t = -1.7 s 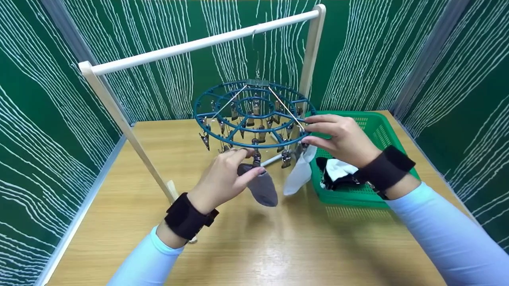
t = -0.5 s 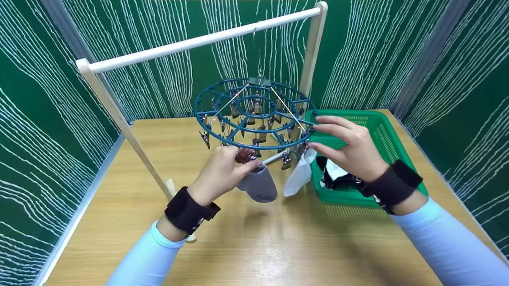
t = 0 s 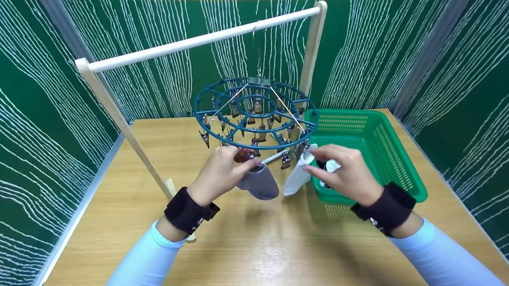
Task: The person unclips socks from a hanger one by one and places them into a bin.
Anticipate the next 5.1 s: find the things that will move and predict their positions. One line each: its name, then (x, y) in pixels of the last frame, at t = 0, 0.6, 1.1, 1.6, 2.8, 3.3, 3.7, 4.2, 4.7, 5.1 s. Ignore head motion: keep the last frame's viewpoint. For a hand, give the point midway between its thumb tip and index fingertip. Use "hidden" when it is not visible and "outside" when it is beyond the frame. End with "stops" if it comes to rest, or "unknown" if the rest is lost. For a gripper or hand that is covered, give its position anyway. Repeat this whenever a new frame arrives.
gray sock: (260, 183) (260, 183) (261, 183) (261, 186) (287, 194) (312, 178) (332, 162) (352, 139) (363, 139) (352, 152)
right hand: (317, 161) (290, 183) (278, 186) (278, 186) (298, 177) (324, 159) (346, 143) (368, 123) (379, 123) (363, 143)

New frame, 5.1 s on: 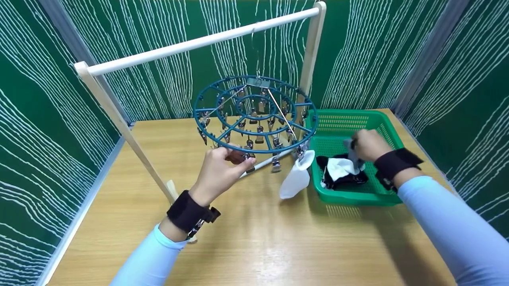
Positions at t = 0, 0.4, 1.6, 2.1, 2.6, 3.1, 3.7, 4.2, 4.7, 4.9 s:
gray sock: (353, 153) (336, 160) (346, 159) stops
left hand: (263, 158) (262, 158) (258, 160) (253, 158) (259, 143) (243, 143) (223, 136) (219, 133) (230, 139) (238, 146)
right hand: (364, 144) (351, 158) (327, 118) (326, 116) (327, 116) (323, 122) (315, 127) (312, 134) stops

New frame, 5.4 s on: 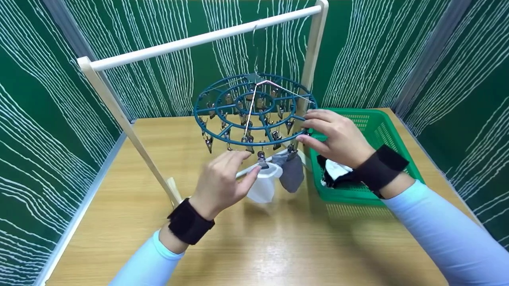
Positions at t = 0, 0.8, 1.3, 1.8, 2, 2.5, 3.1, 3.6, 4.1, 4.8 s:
white sock: (263, 184) (263, 184) (263, 184) (263, 184) (263, 184) (263, 184) (263, 182) (265, 187) (276, 199) (315, 181)
left hand: (265, 161) (275, 157) (275, 157) (275, 157) (275, 158) (276, 159) (274, 162) (271, 162) (270, 160) (269, 156)
right hand: (309, 132) (311, 134) (318, 134) (311, 171) (303, 182) (279, 188) (276, 182) (279, 189) (290, 189) (326, 169)

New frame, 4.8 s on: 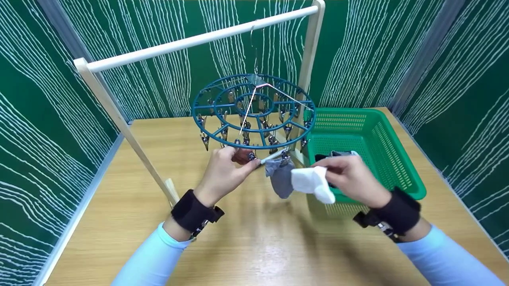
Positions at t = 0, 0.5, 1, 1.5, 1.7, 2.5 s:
white sock: (313, 183) (343, 153) (358, 145) (348, 159) (344, 163) (350, 162)
right hand: (324, 170) (360, 140) (371, 134) (363, 149) (357, 156) unknown

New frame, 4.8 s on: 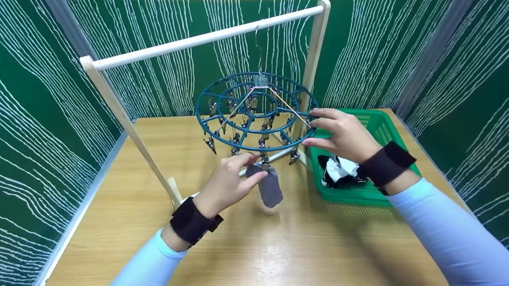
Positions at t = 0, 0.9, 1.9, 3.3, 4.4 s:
gray sock: (270, 187) (270, 187) (270, 187) (280, 188) (343, 153)
right hand: (317, 134) (322, 128) (295, 179) (293, 191) (358, 140)

